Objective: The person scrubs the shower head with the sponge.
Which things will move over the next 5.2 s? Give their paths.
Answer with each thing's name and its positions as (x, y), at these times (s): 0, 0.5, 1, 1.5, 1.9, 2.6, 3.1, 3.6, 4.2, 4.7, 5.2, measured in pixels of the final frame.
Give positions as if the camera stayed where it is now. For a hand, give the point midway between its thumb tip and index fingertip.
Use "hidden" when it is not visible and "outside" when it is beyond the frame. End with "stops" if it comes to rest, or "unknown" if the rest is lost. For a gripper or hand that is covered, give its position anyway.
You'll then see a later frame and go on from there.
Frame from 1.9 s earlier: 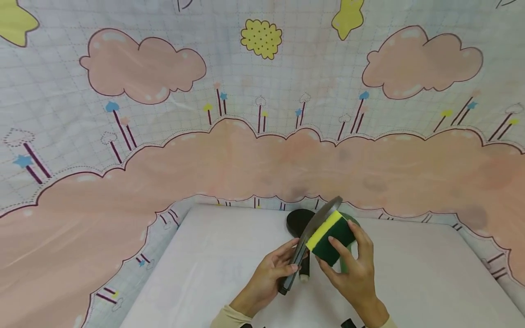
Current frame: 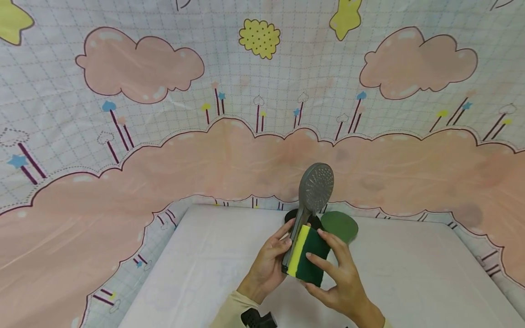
gray shower head: (304, 212) (305, 212) (307, 213) (300, 215) (296, 217) (302, 222) (305, 226) (306, 227) (309, 233) stops
green and yellow sponge: (309, 255) (311, 252) (316, 247) (312, 260) (310, 263) (315, 259) (322, 248) (325, 245) (341, 231) (343, 229) (329, 240)
left hand: (289, 228) (289, 229) (293, 234) (291, 238) (288, 236) (290, 240) (292, 247) (292, 250) (293, 256) stops
right hand: (300, 268) (301, 263) (306, 260) (302, 274) (299, 278) (304, 272) (310, 260) (314, 258) (331, 242) (333, 240) (318, 252)

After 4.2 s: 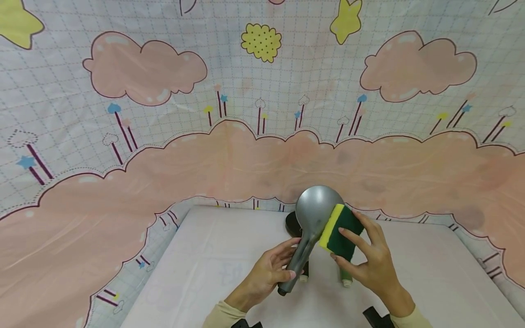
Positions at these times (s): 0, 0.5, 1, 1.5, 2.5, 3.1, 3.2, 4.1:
gray shower head: (310, 234) (312, 236) (308, 235) (307, 233) (302, 226) (293, 222) (292, 223) (274, 228)
green and yellow sponge: (341, 231) (344, 230) (330, 241) (325, 243) (312, 259) (304, 269) (304, 270) (356, 246)
left hand: (294, 257) (294, 259) (295, 259) (293, 253) (291, 244) (285, 238) (284, 240) (266, 240)
right hand: (332, 243) (334, 241) (319, 252) (314, 255) (300, 271) (294, 282) (294, 283) (344, 256)

